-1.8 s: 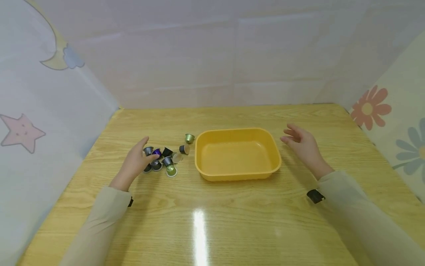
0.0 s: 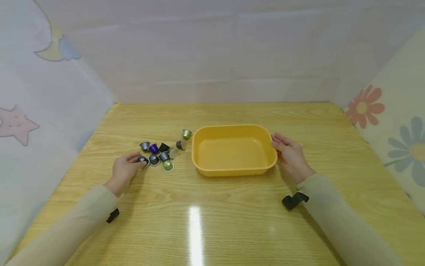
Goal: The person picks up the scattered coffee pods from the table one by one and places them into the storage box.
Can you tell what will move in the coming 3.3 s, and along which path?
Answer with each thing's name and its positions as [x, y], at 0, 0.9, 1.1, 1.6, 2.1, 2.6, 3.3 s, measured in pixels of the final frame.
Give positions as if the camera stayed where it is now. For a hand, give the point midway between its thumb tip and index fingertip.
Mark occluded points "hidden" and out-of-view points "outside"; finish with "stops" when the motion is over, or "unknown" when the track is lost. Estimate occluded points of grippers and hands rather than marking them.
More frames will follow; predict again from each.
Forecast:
dark gray coffee pod: [142, 161] [160, 158] [165, 156] [178, 153] [193, 147] [205, 148] [213, 150]
left hand: [146, 158] [162, 154] [167, 153] [182, 150] [197, 144] [208, 144] [217, 147]

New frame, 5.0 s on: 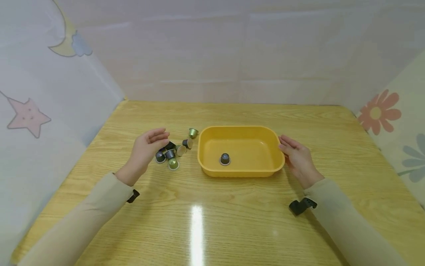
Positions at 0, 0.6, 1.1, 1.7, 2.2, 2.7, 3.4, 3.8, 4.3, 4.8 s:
dark gray coffee pod: [161, 157] [161, 157] [161, 157] [160, 156] [160, 157] [160, 156] [170, 152] [176, 149] [185, 144] [196, 142]
left hand: [170, 135] [160, 149] [161, 153] [164, 152] [165, 153] [165, 152] [175, 148] [181, 146] [190, 140] [202, 139]

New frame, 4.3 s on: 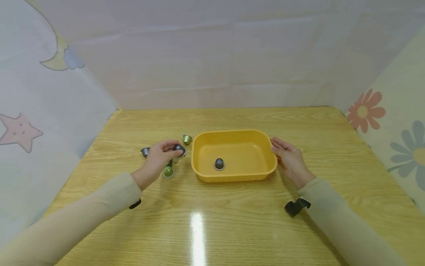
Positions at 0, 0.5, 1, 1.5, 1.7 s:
dark gray coffee pod: [179, 150] [190, 148] [198, 144] [206, 144] [208, 144]
left hand: [184, 146] [195, 145] [204, 140] [213, 142] [214, 142]

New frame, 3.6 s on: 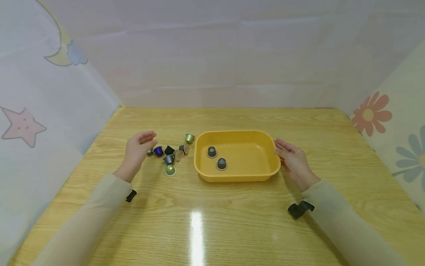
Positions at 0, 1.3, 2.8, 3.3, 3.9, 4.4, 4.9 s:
dark gray coffee pod: [149, 152] [148, 150] [147, 142] [157, 140] [168, 142] [172, 143] [181, 144]
left hand: [158, 136] [153, 147] [151, 141] [162, 140] [172, 142] [177, 142] [187, 144]

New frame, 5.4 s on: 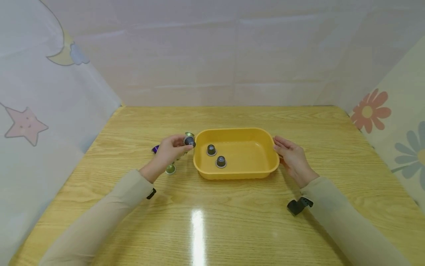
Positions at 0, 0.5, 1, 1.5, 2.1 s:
dark gray coffee pod: [189, 141] [197, 139] [207, 139] [215, 139] [222, 140]
left hand: [194, 142] [203, 140] [213, 141] [220, 141] [228, 142]

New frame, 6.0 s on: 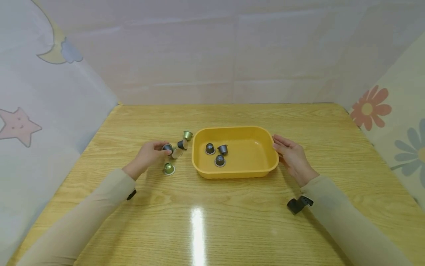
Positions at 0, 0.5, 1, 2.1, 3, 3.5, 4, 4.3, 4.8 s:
dark gray coffee pod: [167, 149] [176, 147] [185, 147] [202, 148] [221, 151] [233, 153] [246, 162] stops
left hand: [174, 148] [182, 146] [191, 145] [210, 146] [227, 151] [238, 154] [244, 155] [236, 151] [206, 142]

